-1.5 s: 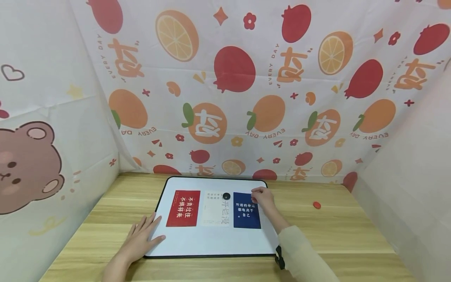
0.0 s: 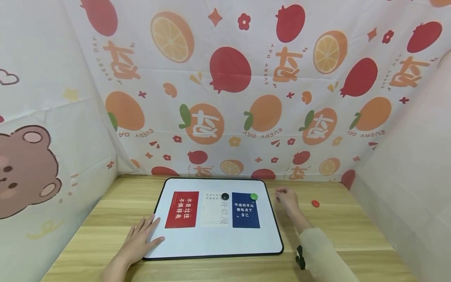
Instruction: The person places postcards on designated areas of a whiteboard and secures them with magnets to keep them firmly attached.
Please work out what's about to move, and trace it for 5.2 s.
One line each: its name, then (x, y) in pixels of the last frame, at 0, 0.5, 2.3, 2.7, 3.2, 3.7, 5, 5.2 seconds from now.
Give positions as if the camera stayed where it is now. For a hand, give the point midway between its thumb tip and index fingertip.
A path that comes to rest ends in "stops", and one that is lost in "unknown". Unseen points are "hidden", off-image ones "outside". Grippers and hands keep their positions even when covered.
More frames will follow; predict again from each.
red round magnet: (316, 204) (316, 204) (314, 205) (315, 205) (314, 207) (313, 206) (299, 201) (297, 201)
right hand: (265, 193) (276, 195) (304, 207) (304, 209) (304, 210) (303, 209) (287, 204) (284, 203)

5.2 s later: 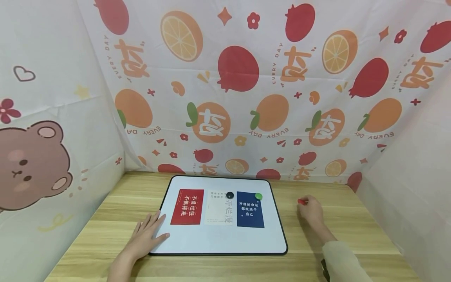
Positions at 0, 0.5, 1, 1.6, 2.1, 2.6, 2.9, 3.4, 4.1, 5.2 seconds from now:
red round magnet: (302, 201) (297, 199) (294, 200) (292, 198) (287, 198) (283, 197) (280, 197) (276, 199) (269, 197) (261, 198)
right hand: (289, 204) (284, 201) (281, 201) (279, 200) (274, 200) (269, 199) (267, 199) (263, 200) (256, 199) (247, 200)

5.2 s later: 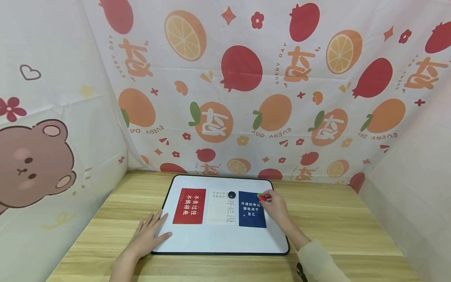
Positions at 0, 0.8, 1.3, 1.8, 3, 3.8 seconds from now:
red round magnet: (264, 197) (258, 198) (256, 197) (254, 197) (245, 196) (241, 194)
right hand: (249, 200) (245, 199) (242, 199) (239, 199) (231, 197) (227, 197)

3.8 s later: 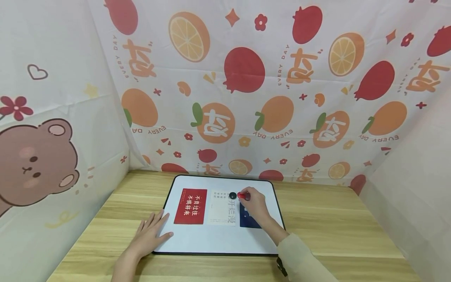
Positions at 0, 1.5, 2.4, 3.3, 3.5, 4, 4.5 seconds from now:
red round magnet: (242, 195) (235, 193) (230, 191) (223, 191) (219, 191) (211, 192) (207, 195)
right hand: (228, 197) (222, 195) (216, 192) (209, 193) (205, 193) (197, 194) (193, 197)

